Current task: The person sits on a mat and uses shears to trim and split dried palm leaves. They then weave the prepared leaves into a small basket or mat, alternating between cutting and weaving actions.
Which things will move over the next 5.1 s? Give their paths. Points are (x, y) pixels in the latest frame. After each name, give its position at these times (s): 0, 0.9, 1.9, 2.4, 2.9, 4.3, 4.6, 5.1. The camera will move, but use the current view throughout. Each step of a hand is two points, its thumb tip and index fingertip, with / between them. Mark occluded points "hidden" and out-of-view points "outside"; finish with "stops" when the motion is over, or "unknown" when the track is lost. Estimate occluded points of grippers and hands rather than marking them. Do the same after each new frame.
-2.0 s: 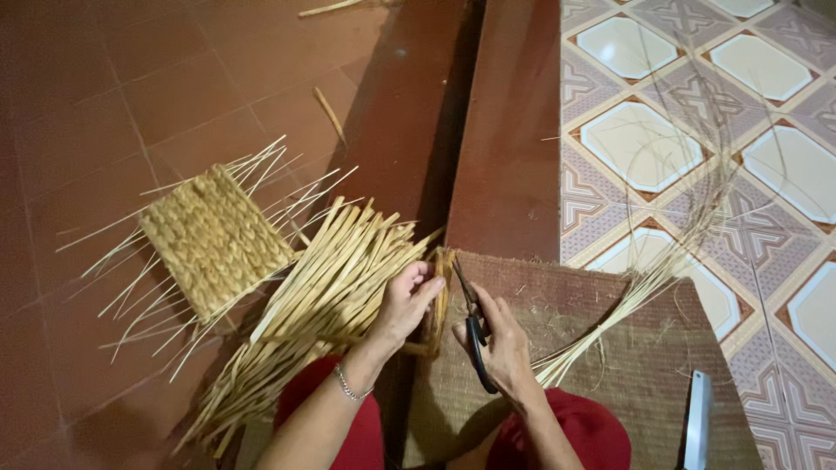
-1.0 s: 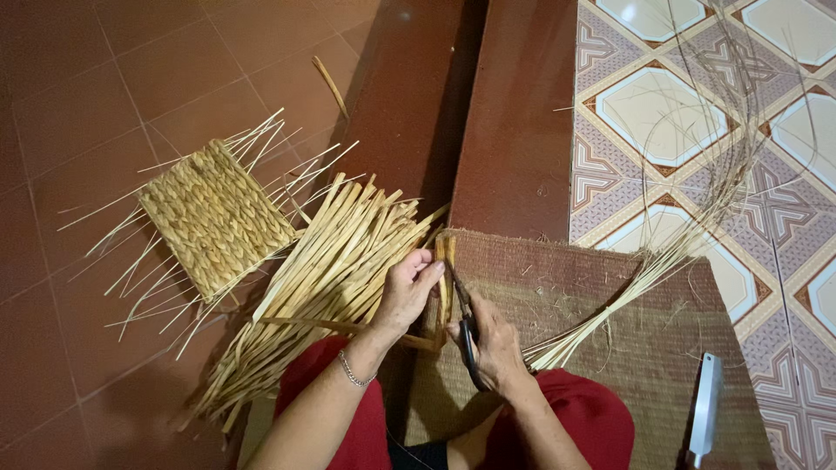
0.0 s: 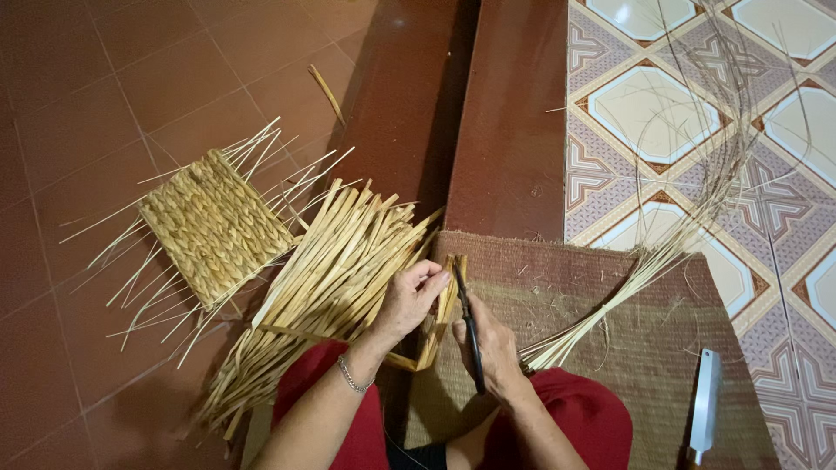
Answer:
black metal shears: (470, 326) (488, 315) (508, 302) (485, 315) (484, 332) stops
small bunch of dried palm leaves: (445, 300) (421, 302) (372, 263) (434, 277) (458, 278) (452, 276) (450, 274) (456, 286)
left hand: (445, 277)/(449, 282) (423, 265)/(428, 275) (387, 251)/(384, 245) (447, 262)/(444, 268) (469, 273)/(468, 272) (460, 266)/(462, 263) (458, 263)/(460, 258) (465, 274)/(460, 274)
right hand: (459, 321)/(466, 288) (482, 300)/(470, 293) (517, 281)/(491, 282) (475, 302)/(477, 277) (470, 319)/(490, 279) (468, 322)/(484, 284) stops

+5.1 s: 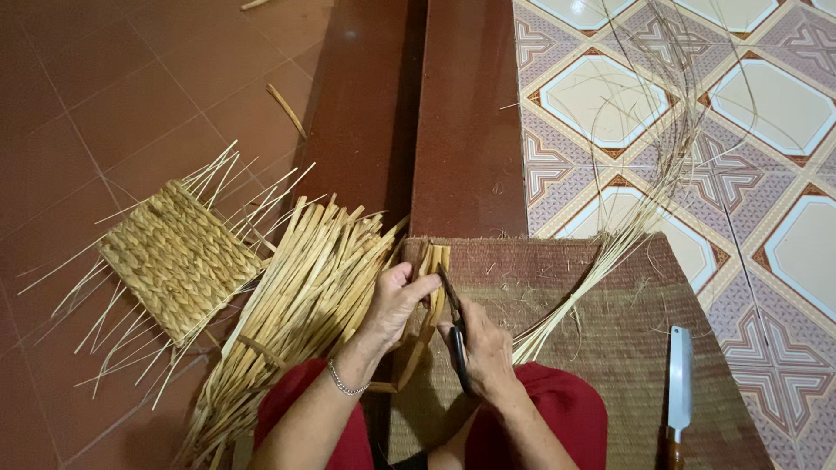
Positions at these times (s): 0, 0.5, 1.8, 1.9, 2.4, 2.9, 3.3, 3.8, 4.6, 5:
black metal shears: (456, 332) (462, 329) (535, 298) (530, 298) (527, 302) (499, 312) (465, 330) (453, 338) stops
small bunch of dried palm leaves: (428, 292) (429, 301) (328, 259) (323, 252) (340, 271) (369, 251) (413, 306) stops
left hand: (437, 280)/(432, 280) (441, 282)/(439, 280) (348, 223)/(338, 229) (343, 229)/(325, 222) (358, 259)/(357, 256) (393, 244)/(384, 236) (435, 282)/(433, 276) (431, 283)/(431, 285) (427, 283)/(428, 283) (429, 281)/(425, 287)
right hand: (443, 325)/(453, 292) (450, 320)/(457, 291) (569, 275)/(524, 271) (561, 275)/(515, 272) (547, 277)/(509, 279) (500, 291)/(483, 288) (452, 319)/(457, 286) (439, 330)/(449, 291) (439, 335)/(452, 296) (436, 330)/(447, 309)

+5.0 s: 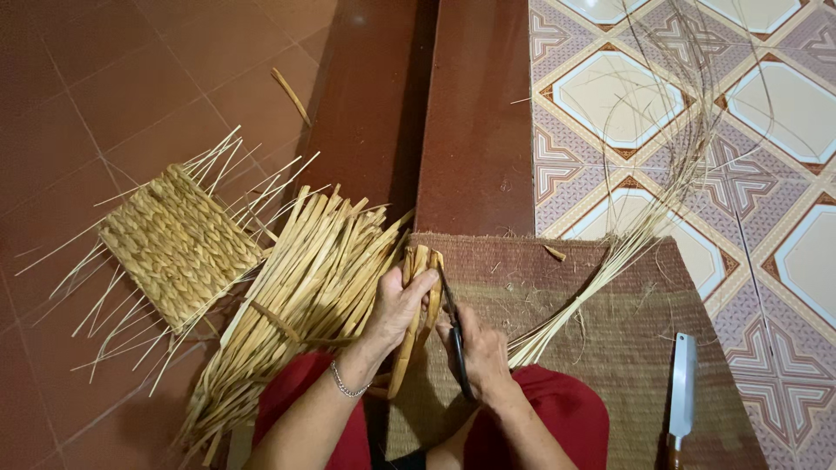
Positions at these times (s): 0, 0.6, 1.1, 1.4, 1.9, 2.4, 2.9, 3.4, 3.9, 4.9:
black metal shears: (455, 333) (454, 334) (456, 330) (461, 328) (509, 313) (498, 311) (493, 308) (522, 293) (501, 297) (451, 328)
small bunch of dried palm leaves: (418, 298) (417, 299) (419, 302) (421, 306) (337, 264) (372, 254) (373, 241) (449, 296) (445, 300) (405, 300)
left hand: (435, 275)/(431, 281) (431, 274)/(428, 274) (437, 281)/(434, 282) (444, 284)/(441, 286) (341, 215)/(337, 217) (380, 247)/(375, 234) (383, 241)/(369, 233) (443, 313)/(442, 303) (460, 298)/(448, 305) (423, 273)/(425, 276)
right hand: (440, 325)/(452, 304) (439, 329)/(450, 303) (442, 323)/(449, 299) (448, 319)/(457, 295) (519, 290)/(494, 290) (499, 296)/(481, 296) (490, 294)/(477, 290) (502, 281)/(510, 259) (479, 293)/(489, 266) (438, 320)/(448, 283)

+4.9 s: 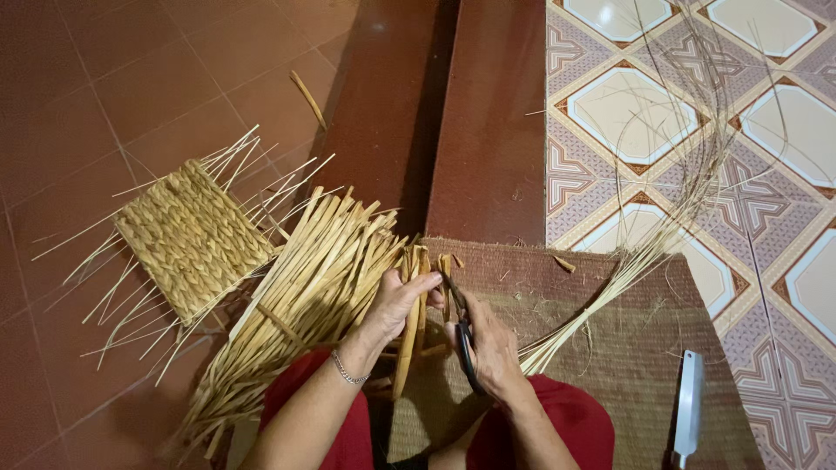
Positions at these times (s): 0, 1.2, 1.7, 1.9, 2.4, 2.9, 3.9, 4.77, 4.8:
black metal shears: (462, 332) (463, 334) (464, 331) (485, 320) (507, 314) (507, 308) (473, 333) (465, 334) (465, 334)
small bunch of dried palm leaves: (418, 303) (421, 306) (421, 310) (401, 288) (350, 240) (359, 261) (422, 309) stops
left hand: (437, 277)/(438, 280) (445, 283)/(439, 289) (446, 289)/(441, 292) (414, 259)/(418, 259) (363, 232)/(357, 240) (371, 254)/(365, 257) (449, 286)/(446, 286) (445, 278)/(439, 274) (444, 277)/(440, 274)
right hand: (451, 323)/(460, 288) (454, 324)/(459, 299) (455, 317)/(455, 305) (477, 302)/(467, 301) (513, 292)/(490, 295) (513, 287)/(489, 289) (464, 321)/(461, 300) (455, 320)/(455, 304) (455, 321)/(456, 303)

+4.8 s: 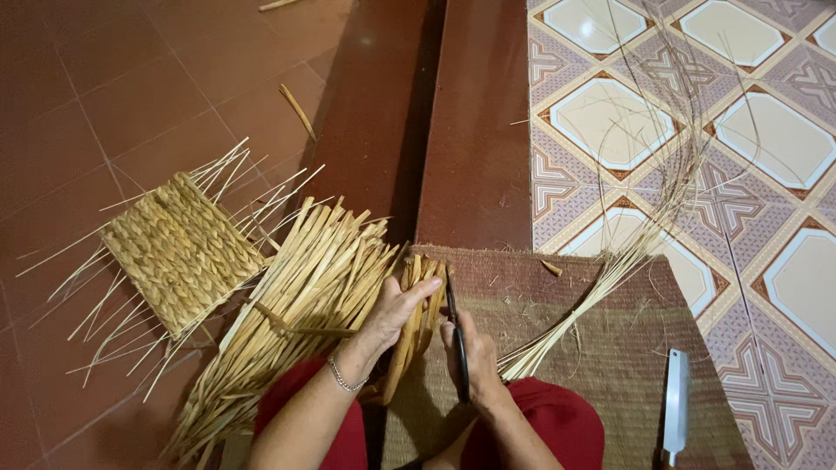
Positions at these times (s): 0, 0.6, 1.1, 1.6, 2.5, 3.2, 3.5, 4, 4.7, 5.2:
black metal shears: (457, 337) (457, 338) (458, 337) (459, 338) (508, 313) (493, 300) (483, 307) (468, 332) (466, 335) (459, 340)
small bunch of dried palm leaves: (417, 311) (416, 311) (412, 310) (410, 314) (297, 269) (354, 274) (367, 279) (414, 312) (412, 315) (414, 319)
left hand: (436, 282)/(432, 280) (434, 279)/(423, 280) (430, 278)/(429, 278) (434, 283)/(412, 279) (311, 219)/(300, 221) (366, 260)/(358, 265) (387, 244)/(373, 248) (441, 285)/(441, 291) (436, 286)/(439, 286) (444, 290)/(435, 297)
right hand: (448, 324)/(448, 307) (447, 319)/(443, 315) (448, 323)/(441, 313) (449, 320)/(441, 308) (527, 293)/(493, 292) (502, 297)/(478, 302) (480, 305)/(465, 307) (459, 320)/(449, 302) (455, 322)/(458, 298) (448, 327)/(457, 298)

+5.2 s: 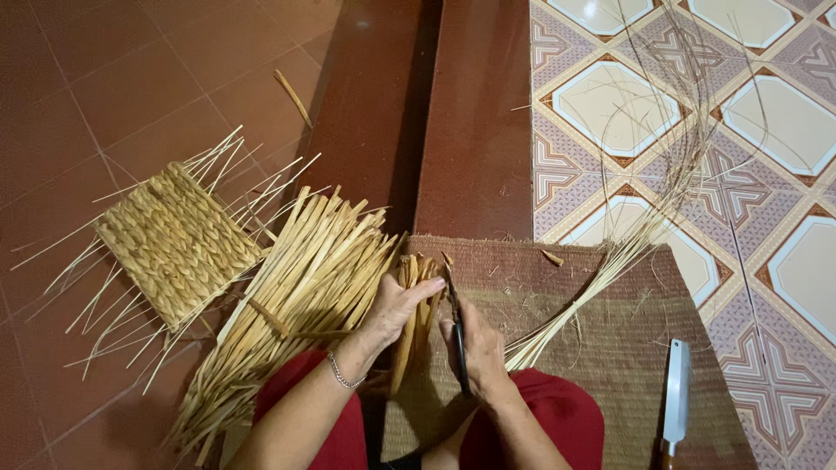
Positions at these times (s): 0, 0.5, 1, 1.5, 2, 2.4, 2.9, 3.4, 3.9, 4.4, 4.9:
black metal shears: (457, 332) (451, 330) (449, 330) (465, 310) (473, 320) stops
small bunch of dried palm leaves: (413, 311) (414, 307) (411, 308) (387, 280) (430, 265) (490, 291) (464, 262) (482, 291) (491, 280) (479, 286) (486, 294)
single dried palm leaf strip: hidden hidden hidden hidden hidden hidden hidden hidden hidden (455, 261) (387, 265)
left hand: (442, 282)/(434, 289) (433, 277)/(428, 286) (434, 279)/(425, 282) (403, 244)/(406, 258) (477, 256)/(474, 251) (468, 342)/(465, 246) (380, 264)/(376, 280) (412, 321)/(402, 309) (464, 290)/(458, 273) (439, 265)/(450, 260) (367, 266)/(380, 256)
right hand: (447, 319)/(455, 290) (444, 322)/(451, 296) (440, 321)/(445, 300) (462, 311)/(474, 296) (429, 342)/(452, 290) (483, 286)/(474, 289) (562, 254)/(552, 250) (569, 264)/(561, 262) (579, 271)/(580, 268) (532, 254)/(538, 233) (443, 310)/(438, 298)

